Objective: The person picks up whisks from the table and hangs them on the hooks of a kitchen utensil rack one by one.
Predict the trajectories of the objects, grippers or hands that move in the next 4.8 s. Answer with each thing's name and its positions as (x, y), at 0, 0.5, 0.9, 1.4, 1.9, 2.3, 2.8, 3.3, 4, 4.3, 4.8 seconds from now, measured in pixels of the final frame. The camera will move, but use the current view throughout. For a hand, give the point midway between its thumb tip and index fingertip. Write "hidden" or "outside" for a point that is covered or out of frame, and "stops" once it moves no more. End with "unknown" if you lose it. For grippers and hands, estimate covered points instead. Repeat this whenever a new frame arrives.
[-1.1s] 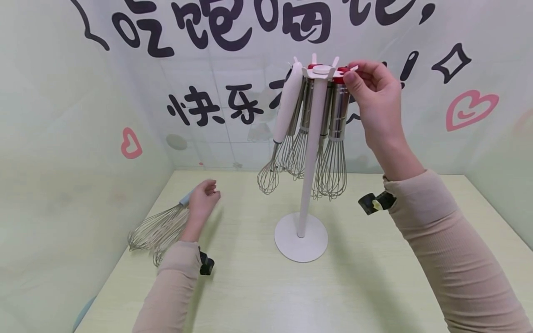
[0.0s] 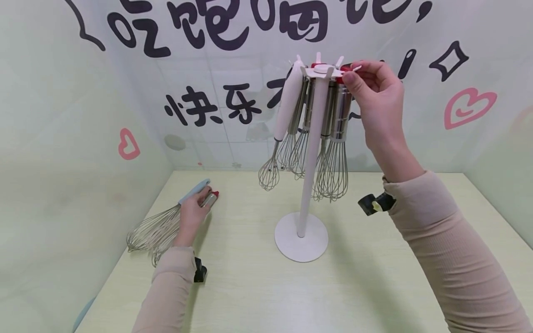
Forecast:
steel whisk with red cap: (190, 222) (189, 221) (191, 221) (191, 220) (192, 220) (192, 220) (195, 217) (199, 210) (212, 200) (215, 198) (222, 192)
left hand: (202, 195) (200, 197) (197, 204) (197, 206) (198, 206) (198, 205) (201, 202) (204, 196) (213, 189) (217, 185) (224, 176)

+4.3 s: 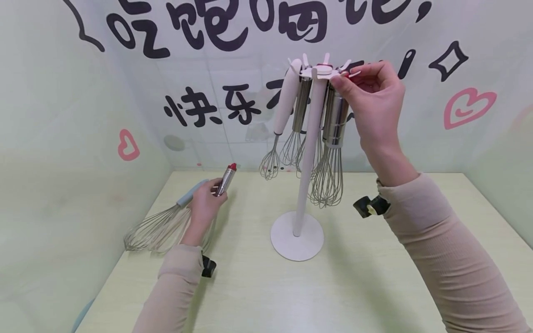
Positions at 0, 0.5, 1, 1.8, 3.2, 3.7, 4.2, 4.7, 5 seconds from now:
steel whisk with red cap: (214, 201) (222, 193) (231, 184) (243, 168) (258, 151) (264, 145) (265, 141) (265, 134) (264, 131)
left hand: (217, 185) (223, 177) (230, 167) (238, 147) (252, 131) (257, 125) (260, 120) (260, 112) (261, 109)
right hand: (335, 77) (333, 76) (334, 76) (329, 78) (336, 65) (337, 68) (334, 70) stops

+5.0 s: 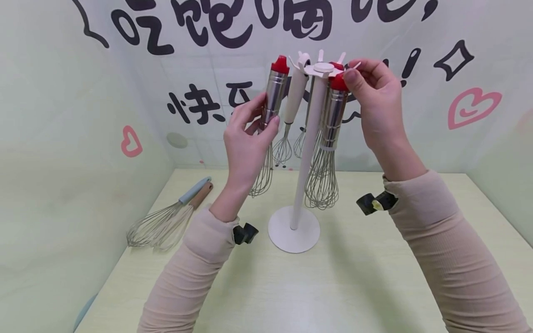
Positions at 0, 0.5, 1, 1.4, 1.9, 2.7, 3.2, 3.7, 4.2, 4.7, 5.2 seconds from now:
steel whisk with red cap: (267, 129) (259, 122) (255, 120) (251, 118) (261, 123) (287, 130) (293, 131) stops
left hand: (265, 106) (263, 102) (260, 100) (258, 98) (268, 106) (282, 117) (282, 122) (260, 134) (238, 152) (211, 169) (198, 182)

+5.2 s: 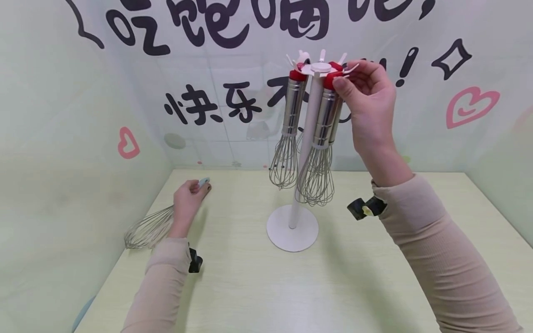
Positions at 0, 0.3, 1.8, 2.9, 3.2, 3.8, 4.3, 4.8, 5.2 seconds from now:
wooden-handled whisk: (171, 226) (171, 226) (184, 212) (189, 210) (193, 208) (207, 189) (219, 177) (227, 168) (238, 160)
left hand: (196, 183) (192, 187) (187, 202) (192, 200) (196, 193) (207, 173) (219, 160) (231, 151) (236, 146)

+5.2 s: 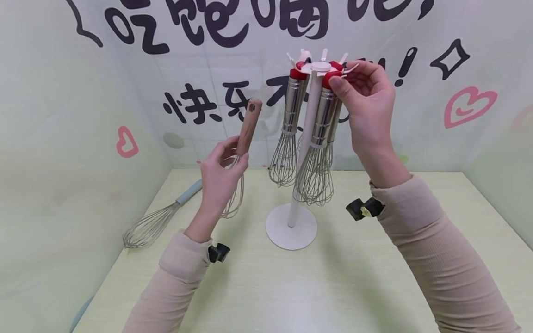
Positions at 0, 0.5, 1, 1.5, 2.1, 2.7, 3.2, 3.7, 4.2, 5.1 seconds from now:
wooden-handled whisk: (240, 157) (252, 145) (263, 136) (269, 132) (275, 131) (281, 131) (281, 131) (280, 129) (275, 127) (275, 127)
left hand: (236, 145) (246, 133) (256, 123) (261, 118) (268, 118) (274, 118) (275, 121) (265, 123) (251, 129) (209, 146)

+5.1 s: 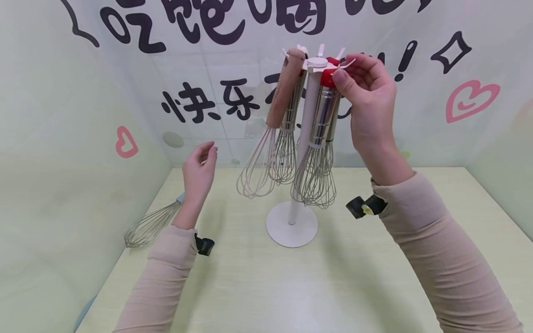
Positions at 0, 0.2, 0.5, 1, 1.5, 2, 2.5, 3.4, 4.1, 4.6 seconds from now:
blue-handled whisk: (171, 205) (171, 205) (171, 205) (171, 205) (171, 205) (172, 204) (172, 205) (175, 207) (178, 197) (179, 192)
left hand: (207, 145) (199, 153) (189, 163) (179, 180) (174, 191) (173, 193) (172, 198) (179, 199) (181, 186) (182, 175)
right hand: (333, 66) (333, 65) (332, 66) (331, 66) (330, 68) stops

